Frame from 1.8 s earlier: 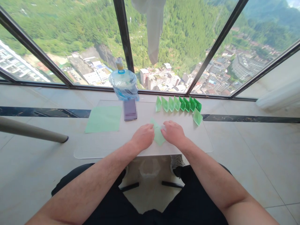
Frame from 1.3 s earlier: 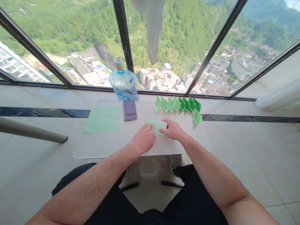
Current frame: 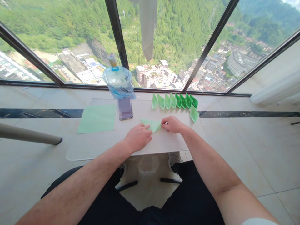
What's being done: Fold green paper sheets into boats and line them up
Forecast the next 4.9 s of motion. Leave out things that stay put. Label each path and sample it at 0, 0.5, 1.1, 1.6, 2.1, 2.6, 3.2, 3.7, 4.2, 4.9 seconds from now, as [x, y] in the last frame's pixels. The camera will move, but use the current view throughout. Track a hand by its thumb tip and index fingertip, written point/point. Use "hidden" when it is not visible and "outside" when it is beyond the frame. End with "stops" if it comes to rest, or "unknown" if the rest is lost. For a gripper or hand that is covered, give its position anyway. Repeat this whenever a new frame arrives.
left hand: [152, 137]/[149, 136] [152, 138]/[152, 135] [154, 139]/[156, 127] [154, 138]/[156, 128] stops
right hand: [163, 127]/[162, 128] [159, 121]/[159, 123] [159, 123]/[158, 123] [159, 123]/[158, 123] [159, 123]/[158, 123] [159, 123]/[158, 123] [162, 123]/[164, 120] [166, 119]/[166, 120] [162, 123]/[163, 123] [153, 133]/[159, 125]

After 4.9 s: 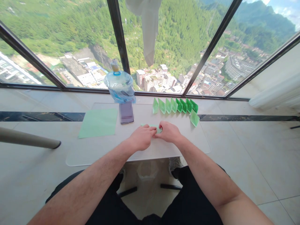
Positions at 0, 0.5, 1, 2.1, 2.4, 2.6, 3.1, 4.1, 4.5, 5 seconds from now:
light green folded paper: [157, 129] [157, 129] [154, 130] [153, 133] [153, 134] [153, 135] [154, 135] [155, 133] stops
left hand: [149, 138]/[157, 134] [151, 135]/[157, 134] [151, 134]/[150, 125] [148, 128]/[150, 130] [148, 129]/[150, 131] [148, 131]/[150, 133] [151, 139]/[152, 133] [151, 135]/[152, 131] [150, 135]/[149, 128] [149, 136]/[144, 131]
right hand: [154, 137]/[160, 129] [169, 122]/[170, 123] [158, 132]/[157, 124] [157, 128]/[156, 129] [156, 129]/[155, 130] [156, 130]/[156, 132] [157, 131]/[156, 131] [161, 134]/[160, 132] [159, 135]/[158, 129] [159, 136]/[162, 130]

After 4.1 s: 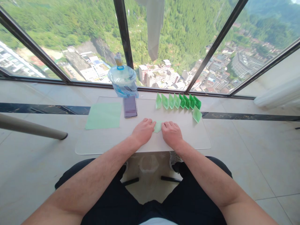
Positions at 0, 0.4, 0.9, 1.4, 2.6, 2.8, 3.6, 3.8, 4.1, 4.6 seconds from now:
light green folded paper: [157, 127] [156, 127] [156, 126] [158, 127] [158, 124] [158, 124] [157, 124] [157, 125] [154, 121] [150, 115]
left hand: [153, 129]/[155, 125] [152, 129]/[151, 123] [152, 130]/[147, 125] [152, 129]/[153, 121] [156, 133]/[154, 122] [159, 135]/[158, 124] [158, 132]/[157, 121] [157, 131]/[157, 119] [153, 123]/[156, 120] [155, 117]/[152, 113]
right hand: [164, 128]/[162, 127] [161, 129]/[160, 123] [161, 130]/[164, 124] [164, 130]/[166, 123] [163, 123]/[165, 121] [162, 125]/[164, 121] [161, 122]/[162, 124] [160, 122]/[159, 124] [159, 116]/[157, 118] [157, 119]/[158, 121]

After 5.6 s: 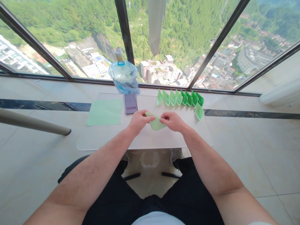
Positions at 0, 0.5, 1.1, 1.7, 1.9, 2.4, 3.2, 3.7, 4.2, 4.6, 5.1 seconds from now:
light green folded paper: [156, 122] [158, 123] [158, 126] stops
left hand: [156, 118]/[151, 118] [156, 118]/[153, 116] [152, 121]/[153, 122] [151, 122]/[152, 122] [150, 122]/[152, 123] [150, 122]/[155, 122] [150, 124]/[153, 126] [155, 130]/[155, 126] [155, 131]/[154, 128] [153, 130]/[154, 128] [155, 135]/[155, 126]
right hand: [160, 120]/[161, 123] [160, 121]/[161, 123] [161, 123]/[161, 125] [162, 121]/[161, 121] [163, 120]/[162, 121] [164, 122]/[161, 122] [165, 124]/[160, 124] [165, 124]/[161, 124] [165, 124]/[159, 124] [165, 124]/[159, 124] [161, 126]/[161, 128]

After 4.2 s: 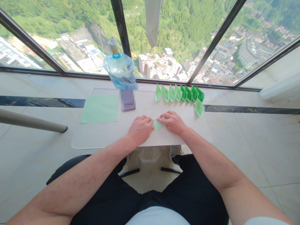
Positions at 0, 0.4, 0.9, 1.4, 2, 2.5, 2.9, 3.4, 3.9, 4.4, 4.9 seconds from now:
left hand: [153, 128]/[152, 125] [151, 127]/[152, 125] [153, 132]/[153, 123] [152, 133]/[153, 124] [154, 132]/[156, 120] [154, 132]/[155, 119] [157, 130]/[157, 119] [156, 126]/[158, 120] stops
right hand: [164, 121]/[157, 120] [164, 121]/[158, 121] [159, 123]/[159, 125] [160, 123]/[160, 125] [163, 120]/[163, 121] [168, 118]/[168, 121] [161, 121]/[164, 123] [164, 122]/[166, 124] [167, 124]/[167, 124] [168, 124]/[168, 124] [169, 126]/[168, 124]

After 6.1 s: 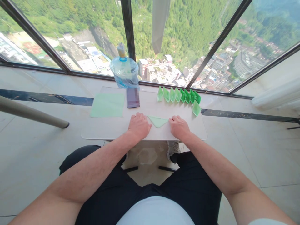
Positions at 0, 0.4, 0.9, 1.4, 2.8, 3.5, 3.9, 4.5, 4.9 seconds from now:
light green folded paper: [158, 121] [159, 118] [157, 117] [156, 116] [155, 113] [155, 111] [155, 111] [160, 112] [156, 113]
left hand: [151, 124]/[145, 119] [157, 122]/[157, 115] [157, 122]/[155, 113] [157, 123]/[154, 111] [159, 108]/[157, 105] [159, 107]/[156, 104] [158, 108]/[158, 104] [159, 116]/[163, 107] [157, 111]/[160, 106]
right hand: [173, 124]/[170, 122] [163, 116]/[162, 117] [162, 118]/[162, 116] [160, 116]/[161, 114] [155, 113]/[155, 114] [153, 113]/[155, 111] [156, 110]/[156, 110] [159, 110]/[160, 114] [160, 110]/[155, 104]

